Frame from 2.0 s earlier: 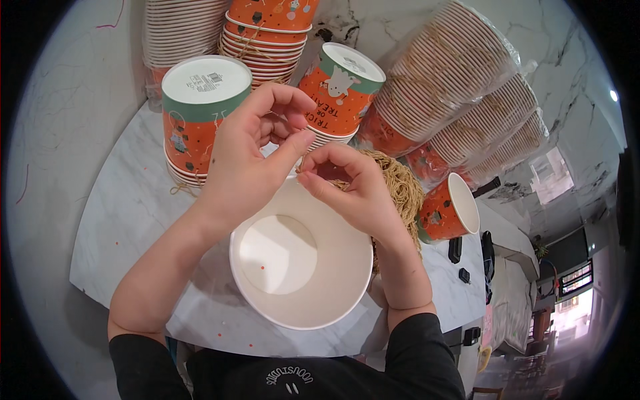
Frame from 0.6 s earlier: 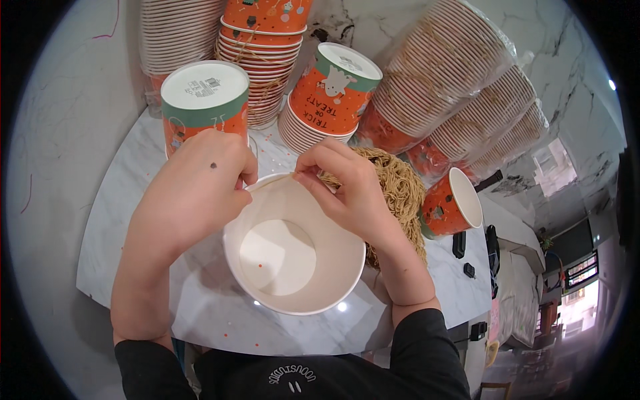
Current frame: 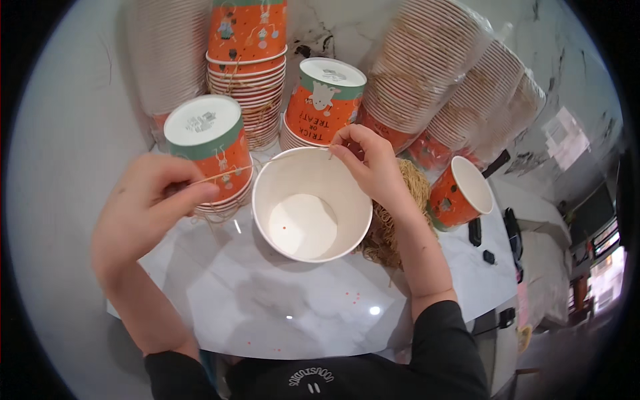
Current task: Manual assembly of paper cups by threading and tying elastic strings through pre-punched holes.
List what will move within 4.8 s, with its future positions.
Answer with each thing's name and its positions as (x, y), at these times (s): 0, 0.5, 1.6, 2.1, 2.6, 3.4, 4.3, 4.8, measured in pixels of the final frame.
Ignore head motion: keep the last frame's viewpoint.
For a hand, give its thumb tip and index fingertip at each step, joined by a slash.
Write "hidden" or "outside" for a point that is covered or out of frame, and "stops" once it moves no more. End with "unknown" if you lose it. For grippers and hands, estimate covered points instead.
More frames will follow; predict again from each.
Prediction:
orange Halloween paper cup: (312, 205) (328, 246) (328, 246) (328, 246) (328, 246) (328, 246) (286, 219) (300, 213)
tan elastic string: (235, 171) (178, 236) (338, 197) (320, 217) (322, 245) (323, 236) (333, 227) (313, 186)
left hand: (207, 194)/(196, 204) (115, 227)/(141, 250) (309, 242)/(316, 222) (292, 224)/(283, 225) (308, 252)/(295, 249) (311, 268)/(299, 257) (303, 260)/(308, 235) (306, 232)/(309, 192)
right hand: (334, 150)/(338, 146) (339, 169)/(309, 142) (374, 183)/(363, 182) (354, 218)/(350, 210) (351, 252)/(349, 236) (356, 240)/(352, 231) (356, 247)/(357, 238) (332, 215)/(332, 202)

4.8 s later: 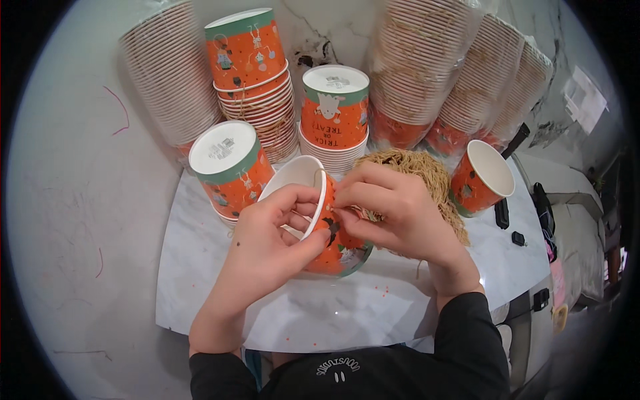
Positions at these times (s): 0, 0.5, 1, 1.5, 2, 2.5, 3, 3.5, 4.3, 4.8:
orange Halloween paper cup: (318, 220) (325, 223) (287, 217) (284, 215) (320, 241) (350, 260) (336, 267) (326, 272) (320, 264) (323, 265)
tan elastic string: (328, 195) (333, 190) (302, 182) (323, 184) (331, 196) (336, 265) (328, 268) (303, 283) (307, 264) (305, 266)
left hand: (326, 235)/(326, 200) (324, 213)/(330, 192) (315, 207)/(319, 204) (317, 206)/(319, 210) (318, 196)/(323, 203) (316, 208)/(308, 201) (312, 195)/(308, 195) (305, 219)/(301, 220) (295, 206)/(293, 203) (292, 216)/(292, 211)
right hand: (348, 218)/(346, 207) (350, 208)/(350, 200) (333, 212)/(334, 203) (339, 202)/(340, 191) (339, 206)/(332, 180) (337, 209)/(327, 202) (335, 209)/(323, 202) (331, 206)/(330, 200) (305, 203)/(308, 190) (320, 192)/(322, 181)

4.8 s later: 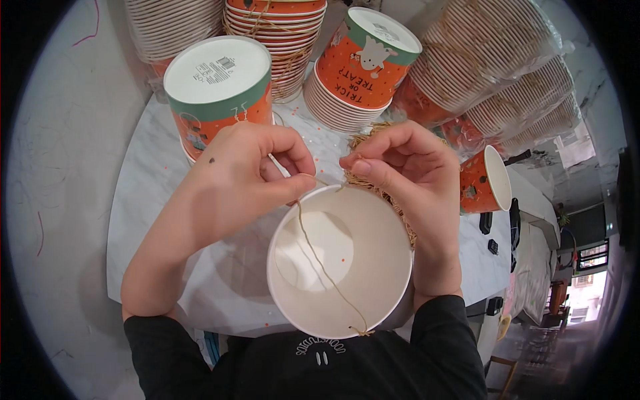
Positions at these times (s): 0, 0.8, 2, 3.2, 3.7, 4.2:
orange Halloween paper cup: (340, 261) (326, 255) (327, 261) (332, 264) (325, 261) (322, 261)
tan elastic string: (318, 260) (323, 243) (322, 256) (326, 257) (317, 250) (331, 252)
left hand: (303, 186)/(303, 178) (295, 156)/(308, 134) (308, 176)/(318, 167) (317, 183)/(320, 180) (309, 171)/(306, 164) (304, 169)/(300, 161)
right hand: (357, 165)/(361, 150) (332, 166)/(323, 146) (334, 192)/(334, 172) (334, 193)/(330, 181) (323, 174)/(323, 160) (316, 167)/(317, 157)

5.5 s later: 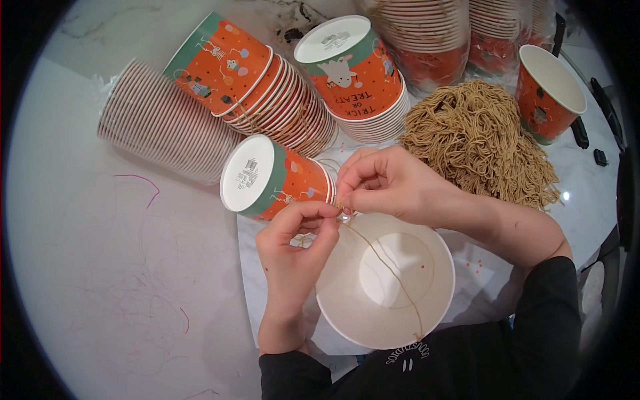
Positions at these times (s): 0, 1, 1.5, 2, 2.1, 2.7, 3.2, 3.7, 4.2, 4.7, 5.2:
left hand: (332, 220)/(329, 210) (331, 208)/(331, 204) (322, 204)/(336, 213) (334, 222)/(335, 212) (331, 220)/(333, 213) (339, 217)/(332, 197) (332, 215)/(329, 203) (331, 216)/(330, 200) (339, 218)/(337, 202) (333, 222)/(335, 205) (330, 224)/(335, 207)
right hand: (353, 207)/(345, 208) (355, 217)/(348, 206) (347, 209)/(344, 201) (351, 224)/(350, 214) (355, 227)/(355, 217) (355, 222)/(359, 215) (350, 225)/(352, 211) (361, 226)/(363, 220) (357, 221)/(362, 212) (359, 233)/(355, 220) (355, 237)/(351, 230)

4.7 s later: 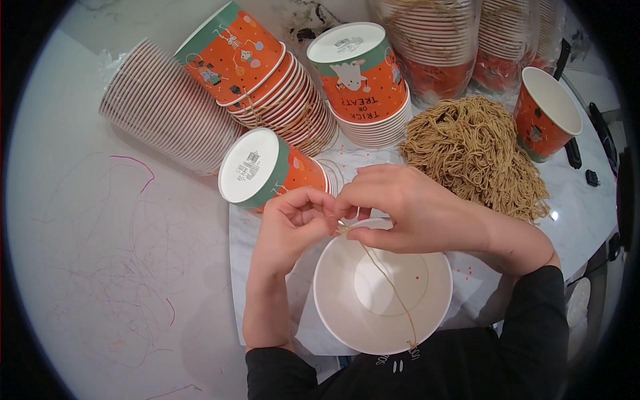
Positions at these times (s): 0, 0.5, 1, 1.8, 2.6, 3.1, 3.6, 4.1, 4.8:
orange Halloween paper cup: (383, 289) (379, 289) (379, 283) (401, 332) (393, 339) stops
tan elastic string: (386, 279) (384, 281) (378, 270) (396, 324) (392, 334) (387, 341) (386, 336) (384, 339) (381, 337)
left hand: (330, 220)/(333, 203) (327, 222)/(333, 206) (338, 210)/(331, 195) (344, 269)/(336, 266) (351, 285)/(347, 280) (348, 286)/(343, 286) (346, 292)/(336, 293) (353, 294)/(344, 284) (336, 289)/(330, 282)
right hand: (358, 230)/(355, 218) (353, 235)/(349, 227) (350, 212)/(348, 209) (358, 265)/(357, 256) (359, 276)/(357, 269) (362, 287)/(351, 267) (367, 278)/(361, 273) (365, 284)/(363, 281) (374, 284)/(369, 279)

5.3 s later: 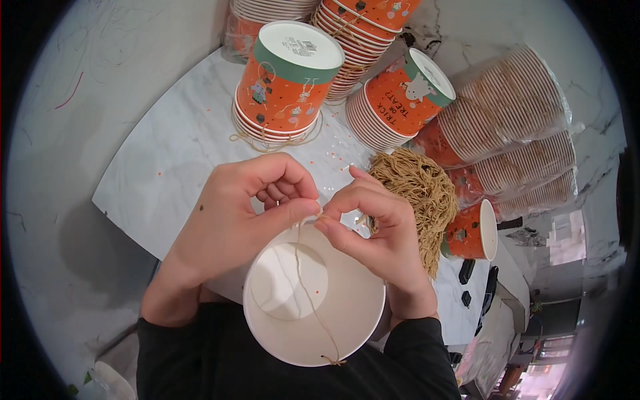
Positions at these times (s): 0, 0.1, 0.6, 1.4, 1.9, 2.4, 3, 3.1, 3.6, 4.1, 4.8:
orange Halloween paper cup: (314, 294) (314, 294) (316, 299) (307, 303) (311, 307) (270, 274) (322, 5) (305, 22) (281, 66) (266, 55) (267, 39)
tan elastic string: (303, 288) (297, 290) (300, 294) (318, 297) (319, 316) (229, 324) hidden hidden hidden hidden hidden
short stack of orange cups with string handles: (286, 83) (286, 83) (286, 83) (286, 83) (286, 83) (286, 83) (286, 83) (286, 83) (286, 83) (260, 87) (246, 67)
two nested orange paper cups: (408, 93) (408, 93) (408, 93) (408, 93) (408, 93) (408, 93) (408, 93) (408, 93) (408, 93) (414, 76) (289, 137)
left hand: (312, 208)/(307, 199) (311, 207)/(308, 199) (316, 212)/(325, 200) (315, 231)/(308, 234) (306, 282)/(300, 284) (154, 396)/(168, 385) (228, 102)/(203, 88) (233, 98)/(209, 83) (266, 143)/(261, 94) (241, 123)/(262, 87) (222, 132)/(209, 94)
right hand: (323, 227)/(332, 224) (323, 227)/(333, 225) (331, 227)/(338, 225) (331, 243)/(331, 233) (322, 243)/(326, 235) (335, 245)/(335, 236) (350, 45)/(392, 17) (336, 55)/(365, 25) (381, 96)/(415, 69) (408, 63)/(434, 63) (384, 148)/(346, 137)

